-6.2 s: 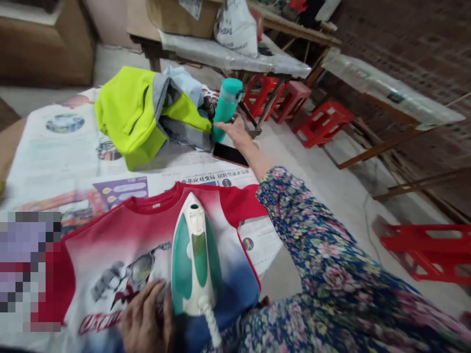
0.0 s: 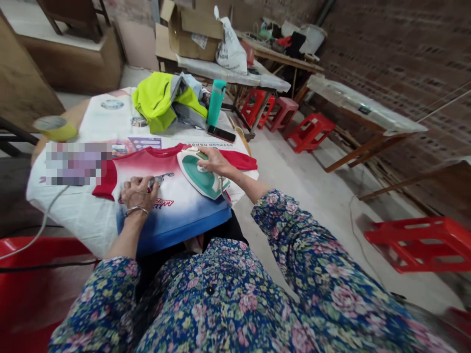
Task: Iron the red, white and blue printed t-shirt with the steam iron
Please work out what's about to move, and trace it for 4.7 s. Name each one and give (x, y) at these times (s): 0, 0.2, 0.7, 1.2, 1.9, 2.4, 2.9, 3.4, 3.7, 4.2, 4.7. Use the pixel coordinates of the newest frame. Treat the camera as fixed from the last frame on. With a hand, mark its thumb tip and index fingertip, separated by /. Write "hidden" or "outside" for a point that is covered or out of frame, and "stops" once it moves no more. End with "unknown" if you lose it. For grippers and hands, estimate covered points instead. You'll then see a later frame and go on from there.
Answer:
green and white steam iron: (200, 173) (203, 163) (173, 162) (216, 171) (203, 175) (208, 199) (200, 196) (213, 170) (213, 194) (193, 167) (160, 160)
left hand: (155, 183)/(154, 181) (156, 184)/(155, 181) (156, 186)/(156, 182) (155, 185)/(155, 182) (153, 188)/(152, 183) (153, 190)/(151, 184) (150, 189)/(146, 181) (152, 189)/(148, 183) (151, 190)/(147, 184) (167, 204)/(177, 199) (172, 204)/(181, 198)
right hand: (198, 163)/(188, 155) (201, 153)/(196, 145) (168, 151)/(157, 145) (213, 163)/(208, 154) (199, 166)/(193, 156) (205, 193)/(197, 177) (199, 192)/(188, 175) (210, 163)/(203, 150) (212, 193)/(200, 177) (192, 168)/(176, 151) (161, 155)/(142, 148)

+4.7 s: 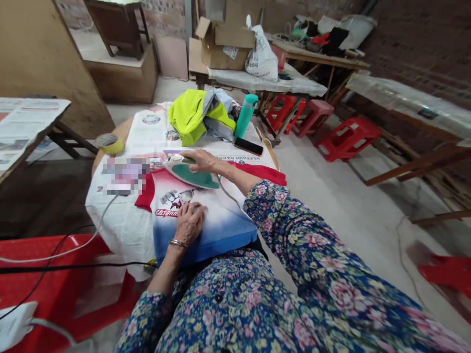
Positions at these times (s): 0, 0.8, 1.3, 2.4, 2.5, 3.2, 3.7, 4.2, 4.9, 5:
green and white steam iron: (191, 172) (223, 234) (200, 233) (177, 181) (178, 178) (271, 178) (228, 203) (242, 197) (237, 216) (238, 218)
left hand: (198, 213)/(206, 208) (193, 196)/(196, 198) (198, 193)/(200, 192) (204, 220)/(209, 207) (204, 219)/(208, 206) (201, 215)/(205, 203) (197, 215)/(196, 203) (196, 209)/(195, 202) (219, 170)/(218, 168) (231, 168)/(229, 163)
right hand: (192, 167)/(176, 160) (227, 238)/(207, 224) (208, 241)/(184, 235) (179, 177)/(161, 175) (174, 172)/(169, 173) (269, 171)/(263, 158) (230, 197)/(218, 183) (241, 191)/(233, 173) (231, 214)/(227, 188) (229, 220)/(226, 190)

